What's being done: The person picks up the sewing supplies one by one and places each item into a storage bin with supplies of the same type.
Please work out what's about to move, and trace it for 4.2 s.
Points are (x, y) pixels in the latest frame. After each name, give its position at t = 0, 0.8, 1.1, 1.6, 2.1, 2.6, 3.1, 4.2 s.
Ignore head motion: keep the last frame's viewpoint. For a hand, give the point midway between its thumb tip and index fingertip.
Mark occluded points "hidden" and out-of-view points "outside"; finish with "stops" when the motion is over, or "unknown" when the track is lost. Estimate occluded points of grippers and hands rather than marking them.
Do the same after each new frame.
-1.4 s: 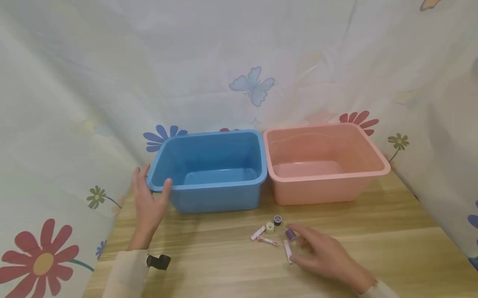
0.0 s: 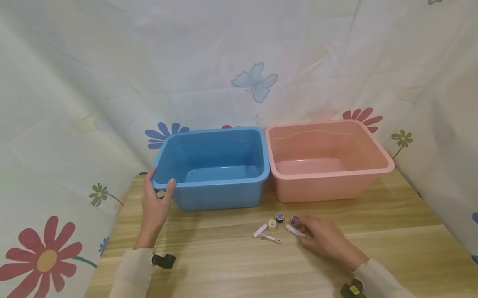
pale pink flat clip: (295, 231) (295, 231) (295, 232) (297, 223) (297, 217) (294, 214) (286, 196) (252, 147)
right hand: (289, 229) (291, 231) (290, 231) (293, 223) (295, 218) (291, 216) (284, 198) (249, 149)

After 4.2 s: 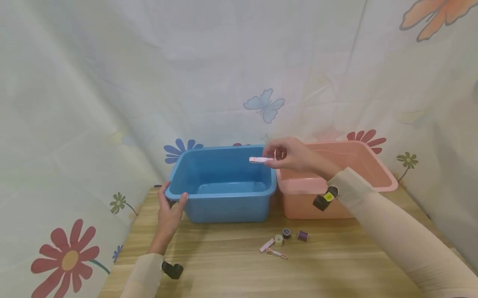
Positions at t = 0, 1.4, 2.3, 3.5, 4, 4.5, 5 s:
pale pink flat clip: (261, 160) (224, 151) (218, 159) (224, 193) stops
right hand: (259, 162) (223, 151) (217, 159) (213, 166) (213, 162) (214, 161) (215, 156)

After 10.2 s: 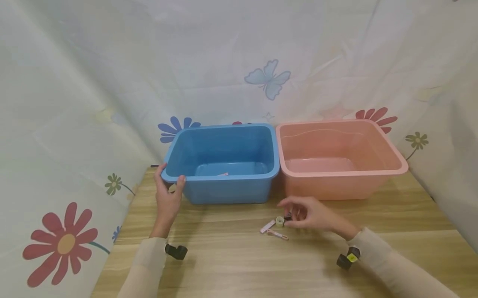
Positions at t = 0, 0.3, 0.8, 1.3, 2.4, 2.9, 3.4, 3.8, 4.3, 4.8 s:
pale pink clip with orange tip: (277, 234) (277, 234) (277, 234) (278, 234) (276, 230) (276, 229) (279, 222) (279, 218) (281, 213) (279, 210)
right hand: (276, 215) (276, 221) (274, 229) (272, 232) (273, 227) (273, 226) (277, 220) (278, 215) (280, 211) (280, 208)

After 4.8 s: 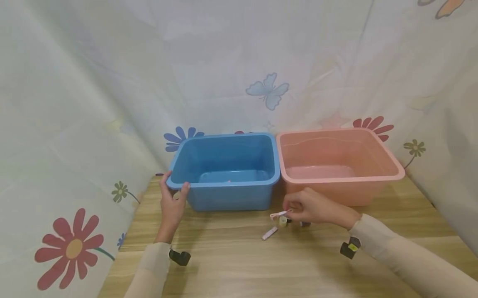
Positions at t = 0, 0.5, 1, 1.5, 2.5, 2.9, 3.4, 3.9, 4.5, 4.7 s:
pale pink clip with orange tip: (279, 214) (278, 206) (275, 200) (271, 187) (258, 168) (256, 165) (246, 159) (235, 150) (225, 145) (222, 142)
right hand: (280, 213) (279, 205) (277, 198) (273, 186) (261, 167) (258, 164) (249, 158) (238, 151) (227, 145) (224, 143)

